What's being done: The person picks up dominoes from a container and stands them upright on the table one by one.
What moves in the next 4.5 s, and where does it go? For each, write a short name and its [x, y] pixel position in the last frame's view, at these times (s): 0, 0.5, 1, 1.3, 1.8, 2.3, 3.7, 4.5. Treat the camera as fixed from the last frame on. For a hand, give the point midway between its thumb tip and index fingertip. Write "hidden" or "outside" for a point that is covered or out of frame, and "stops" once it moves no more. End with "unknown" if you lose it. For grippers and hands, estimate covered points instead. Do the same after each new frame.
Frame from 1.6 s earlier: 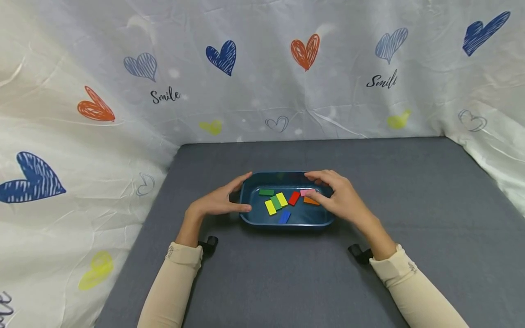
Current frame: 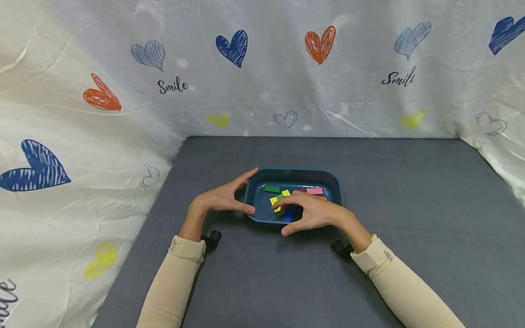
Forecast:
blue domino: [290, 216] [288, 219] [287, 220] [287, 220] [286, 220] [286, 221] [287, 220] [300, 202]
right hand: [276, 222] [277, 223] [276, 224] [277, 226] [279, 225] [281, 216] [283, 219] [297, 204]

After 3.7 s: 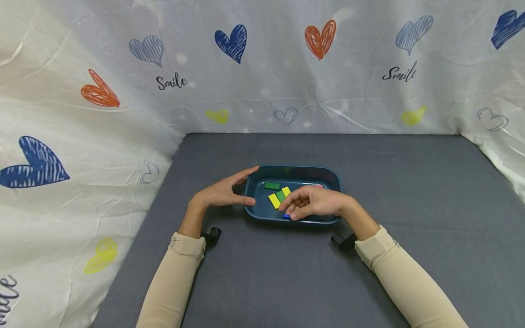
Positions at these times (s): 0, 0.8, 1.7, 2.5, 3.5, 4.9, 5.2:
blue domino: [287, 217] [300, 199] [354, 192] stops
right hand: [283, 215] [297, 201] [351, 190] [352, 196] [353, 192] [302, 189] [300, 191]

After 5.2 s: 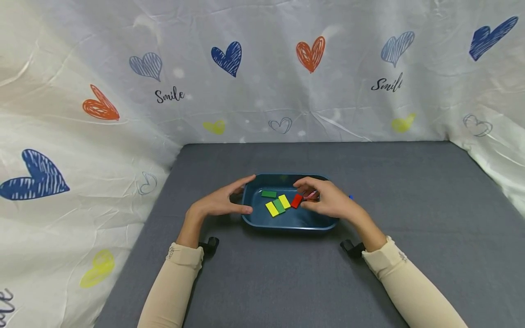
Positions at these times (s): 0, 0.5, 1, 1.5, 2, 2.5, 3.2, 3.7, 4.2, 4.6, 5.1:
red domino: [296, 200] [297, 200] [296, 206] [292, 213] [291, 214] [291, 214] [291, 214] [291, 214] [287, 208] [293, 198] [339, 180]
right hand: [296, 197] [295, 197] [291, 197] [290, 202] [288, 204] [286, 209] [286, 213] [284, 213] [283, 211] [290, 200] [336, 181]

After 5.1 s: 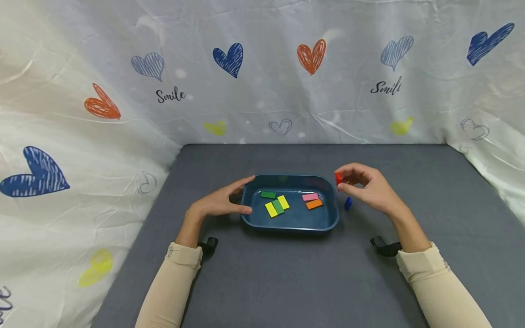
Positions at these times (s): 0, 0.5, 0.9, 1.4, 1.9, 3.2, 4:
red domino: [339, 181] [362, 190] [358, 203] [357, 204] [356, 203] stops
right hand: [336, 182] [360, 191] [356, 204] [355, 205] [355, 203] [293, 200] [292, 202]

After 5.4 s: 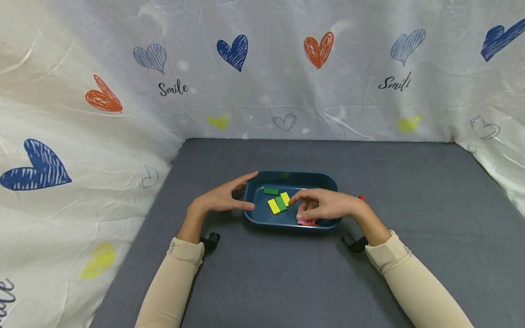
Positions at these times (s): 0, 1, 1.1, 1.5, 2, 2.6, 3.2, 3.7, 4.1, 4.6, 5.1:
orange domino: hidden hidden hidden hidden [300, 224] [300, 223] [300, 222] [302, 222] [302, 223] [302, 222] [320, 205]
right hand: [291, 212] [291, 222] [292, 222] [293, 221] [295, 213] [295, 213] [297, 219] [298, 224] [298, 225] [298, 224] [315, 202]

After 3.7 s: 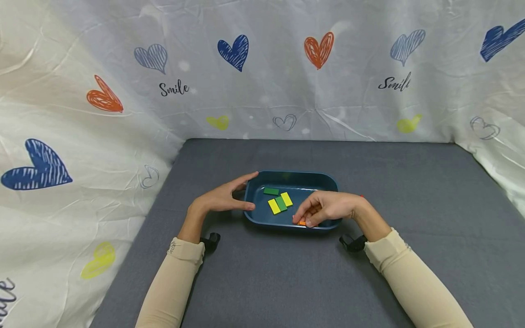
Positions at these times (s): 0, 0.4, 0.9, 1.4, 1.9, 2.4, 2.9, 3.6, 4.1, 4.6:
orange domino: [303, 222] [303, 223] [302, 221] [320, 204] [366, 185] [370, 201] stops
right hand: [298, 224] [299, 225] [299, 224] [316, 201] [363, 181] [368, 198] [366, 201] [366, 201] [341, 192] [305, 204]

